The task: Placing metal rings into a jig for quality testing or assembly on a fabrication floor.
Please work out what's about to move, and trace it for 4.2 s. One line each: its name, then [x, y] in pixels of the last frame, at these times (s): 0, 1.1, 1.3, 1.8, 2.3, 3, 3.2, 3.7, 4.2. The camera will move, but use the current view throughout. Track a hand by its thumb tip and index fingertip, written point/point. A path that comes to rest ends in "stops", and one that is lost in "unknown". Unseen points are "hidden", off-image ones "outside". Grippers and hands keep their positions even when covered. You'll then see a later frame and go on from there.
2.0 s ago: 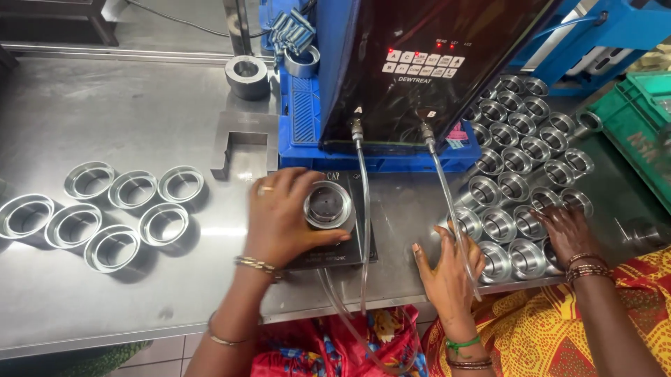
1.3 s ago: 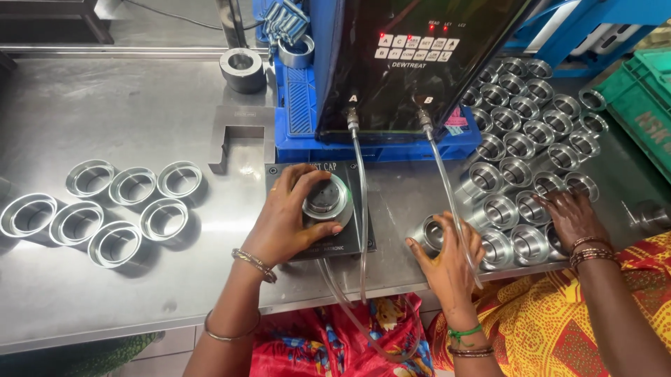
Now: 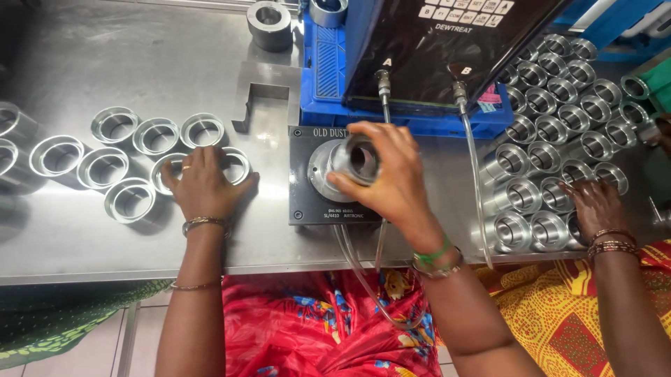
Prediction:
shiny metal ring: [231, 167] [181, 160] stops
shiny metal ring: [358, 159] [361, 156] [365, 156] [341, 134] [271, 142] [270, 106] [269, 114] [222, 171] [222, 171]
shiny metal ring: hidden [479, 212] [459, 214] [471, 214] [469, 215] [468, 215] [468, 213] [465, 211] [465, 208]
shiny metal ring: [171, 173] [132, 181] stops
left hand: [255, 176]/[219, 158] [367, 188]/[351, 131] [381, 191]/[364, 131] [367, 167]/[337, 123] [291, 164]/[271, 147] [279, 130]/[276, 118] [283, 137]/[271, 125] [161, 171]/[135, 158] [19, 145]/outside
right hand: [331, 176]/[352, 130] [451, 210]/[474, 195] [435, 213]/[447, 201] [442, 213]/[464, 198] stops

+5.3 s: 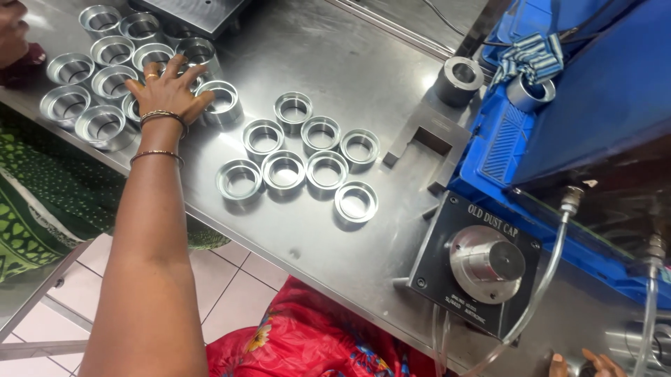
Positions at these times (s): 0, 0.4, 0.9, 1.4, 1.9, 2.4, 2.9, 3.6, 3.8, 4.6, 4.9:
shiny metal ring: [327, 170] [327, 170] [327, 170] [327, 170] [337, 182] [334, 174] [321, 150] [317, 158] stops
shiny metal ring: [355, 201] [355, 201] [355, 201] [355, 201] [361, 211] [359, 201] [358, 157] [358, 165] stops
shiny metal ring: [579, 370] [578, 370] [577, 369] [576, 369] [581, 376] outside outside outside outside [521, 281] [515, 278]
shiny metal ring: [217, 98] [189, 83] [196, 87] stops
shiny metal ring: [262, 137] [262, 137] [262, 137] [262, 137] [262, 137] [262, 137] [262, 149] [257, 155] stops
shiny metal ring: [292, 108] [292, 108] [292, 108] [292, 108] [292, 108] [303, 119] [270, 115] [267, 120] stops
shiny metal ring: [321, 133] [321, 133] [321, 133] [321, 133] [327, 145] [328, 139] [307, 125] stops
shiny metal ring: [360, 147] [360, 147] [360, 147] [360, 147] [365, 157] [362, 154] [344, 127] stops
shiny metal ring: [283, 170] [283, 170] [283, 170] [283, 170] [287, 186] [285, 180] stops
shiny metal ring: [183, 82] [154, 65] [160, 71] [160, 71] [160, 71] [160, 71] [160, 71] [160, 71] [160, 71] hidden hidden
shiny metal ring: [142, 106] [120, 95] [122, 90] [122, 95] [122, 95] [122, 95] [122, 95] [122, 95] hidden hidden hidden
left hand: [209, 99]/[203, 67] [179, 83]/[164, 55] [170, 105]/[134, 88] [284, 162]/[272, 138] [369, 197]/[356, 159] [352, 189]/[349, 150] [343, 155]/[323, 129] [370, 184]/[358, 159] [487, 259]/[491, 235] [454, 224]/[470, 224] [453, 222]/[470, 227]
right hand: [614, 352]/[607, 343] [621, 312]/[624, 307] [589, 299]/[605, 298] [558, 352]/[583, 361] [560, 364]/[586, 371] [564, 373]/[590, 373] [563, 374]/[588, 372] [549, 368]/[606, 371] outside/[578, 365] [482, 280]/[529, 249] [481, 278]/[524, 250]

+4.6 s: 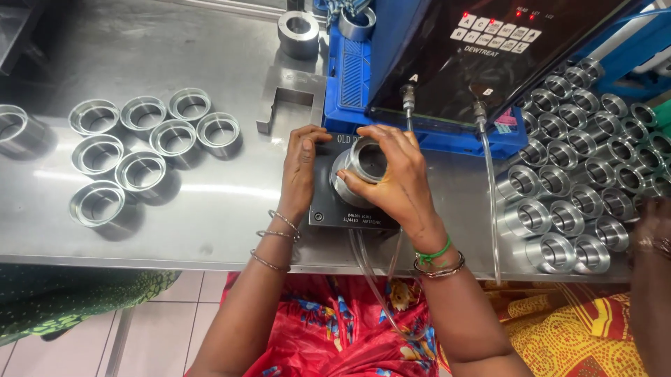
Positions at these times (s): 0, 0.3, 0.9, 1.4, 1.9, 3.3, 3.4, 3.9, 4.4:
shiny metal ring: [368, 160] [366, 162] [366, 171] [381, 172] [390, 171] [291, 111] [277, 129] [288, 125] [292, 114]
shiny metal ring: hidden hidden hidden hidden [521, 222] [491, 231] [491, 232] [491, 230] [466, 230]
left hand: [306, 140]/[329, 139] [307, 140]/[331, 141] [341, 138]/[353, 137] [396, 207]/[378, 145] [404, 210]/[389, 141] [318, 131]/[286, 109] [298, 141]/[270, 128] [289, 152]/[282, 131] [304, 142]/[291, 124]
right hand: [344, 175]/[361, 132] [344, 174]/[361, 136] [346, 178]/[363, 144] [452, 216]/[464, 202] [473, 226]/[504, 213] [464, 228]/[504, 215] [464, 227]/[503, 215] [461, 228]/[504, 215] [454, 230]/[470, 210]

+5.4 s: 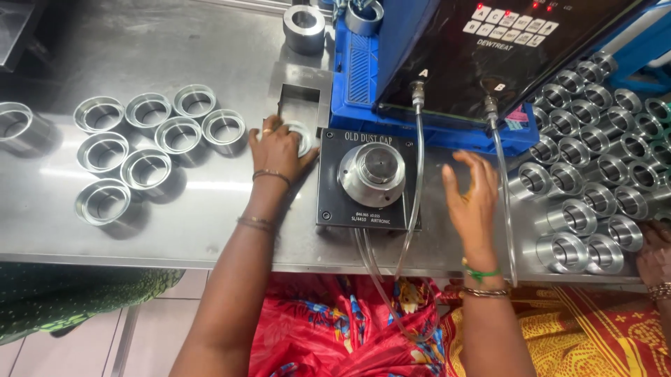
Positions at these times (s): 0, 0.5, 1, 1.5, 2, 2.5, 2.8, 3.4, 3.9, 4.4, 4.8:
shiny metal ring: [294, 139] [202, 167] [195, 172] stops
shiny metal ring: [377, 165] [377, 165] [377, 165] [377, 165] [385, 167] [295, 129] [300, 134] [298, 130] [297, 129] [300, 116] [300, 112]
shiny metal ring: hidden [521, 208] [502, 199] [504, 199] [503, 199] [500, 197] [486, 203] [390, 164] [379, 170] stops
shiny metal ring: hidden hidden hidden hidden hidden hidden hidden [570, 246] [570, 246] [568, 255] [505, 231]
left hand: [317, 146]/[297, 139] [249, 162]/[239, 140] [384, 186]/[372, 143] [351, 176]/[326, 126] [409, 196]/[396, 142] [318, 135]/[290, 137] [318, 147]/[295, 143] [315, 154]/[295, 122] [308, 154]/[295, 123] [304, 140]/[291, 116] [310, 138]/[297, 128]
right hand: [442, 172]/[457, 157] [480, 204]/[511, 191] [479, 204]/[511, 191] [479, 205]/[511, 190] [479, 202]/[513, 187] [474, 203]/[512, 185] [462, 207]/[490, 191] [363, 183]/[394, 143] [439, 186]/[463, 163] [503, 223]/[530, 221] [464, 225]/[481, 214]

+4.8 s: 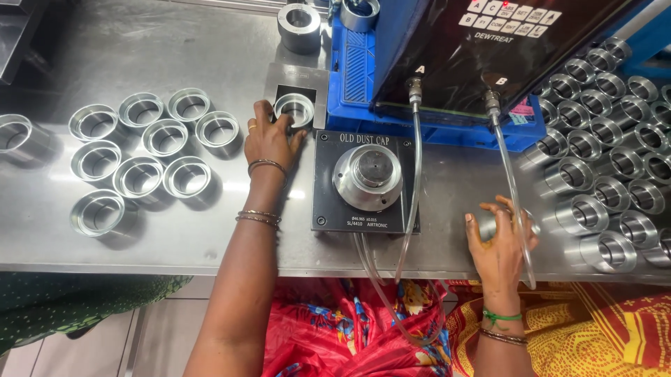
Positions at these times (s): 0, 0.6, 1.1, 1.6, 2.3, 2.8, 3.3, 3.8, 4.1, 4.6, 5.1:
shiny metal ring: [187, 177] [175, 177] [138, 175] stops
shiny metal ring: [294, 110] [225, 178] [187, 157] [187, 157] [187, 157] [187, 157] [187, 157] [187, 157] [187, 157] [187, 157] [179, 151]
shiny metal ring: [372, 168] [372, 168] [372, 168] [372, 168] [352, 128] [288, 144] [286, 115] [284, 107] [286, 108] [275, 150] [228, 152]
shiny metal ring: [505, 226] [491, 216] [489, 215] [494, 217] [490, 215] [490, 216] [452, 202] [371, 160] [367, 164] stops
left hand: [305, 136]/[291, 126] [254, 190]/[217, 174] [294, 171]/[269, 149] [361, 201]/[341, 128] [387, 162]/[351, 116] [303, 171]/[291, 155] [290, 146]/[285, 126] [283, 135]/[278, 114] [283, 133]/[279, 114] [301, 162]/[279, 151] [256, 153]/[238, 131]
right hand: [464, 220]/[482, 209] [463, 222]/[488, 206] [462, 224]/[490, 205] [467, 221]/[496, 204] [464, 221]/[505, 204] [463, 220]/[497, 203] [437, 217]/[454, 198] [341, 183]/[366, 152] [340, 187]/[362, 150] [437, 210]/[456, 192] [436, 223]/[448, 212]

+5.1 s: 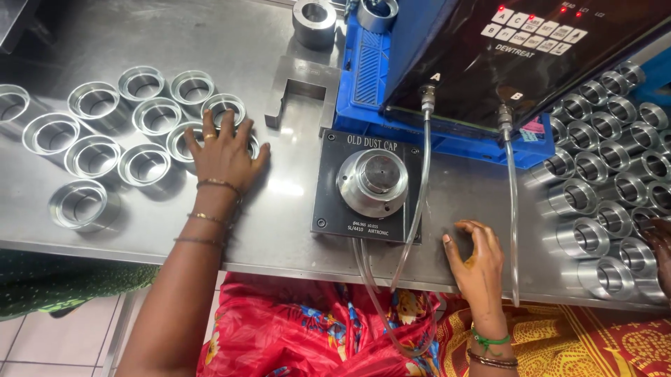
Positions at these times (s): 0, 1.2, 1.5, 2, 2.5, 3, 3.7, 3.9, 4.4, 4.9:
shiny metal ring: [189, 141] [105, 141] stops
shiny metal ring: [239, 147] [158, 145] stops
shiny metal ring: [377, 174] [377, 174] [377, 174] [383, 176] [278, 115] [289, 140] [299, 106] [298, 118] [219, 191] [164, 174]
left hand: [266, 150]/[250, 125] [412, 208]/[394, 139] [386, 219]/[377, 129] [407, 214]/[398, 149] [315, 135]/[279, 124] [308, 166]/[299, 149] [309, 133]/[299, 116] [309, 145]/[297, 129] [251, 215]/[222, 191] [207, 191]/[167, 183]
right hand: [445, 238]/[458, 227] [447, 236]/[461, 225] [449, 236]/[461, 226] [448, 236]/[461, 226] [450, 235]/[461, 226] [448, 233]/[460, 224] [447, 233]/[458, 224] [448, 234]/[460, 225] [449, 237]/[460, 227] [463, 234]/[483, 224]

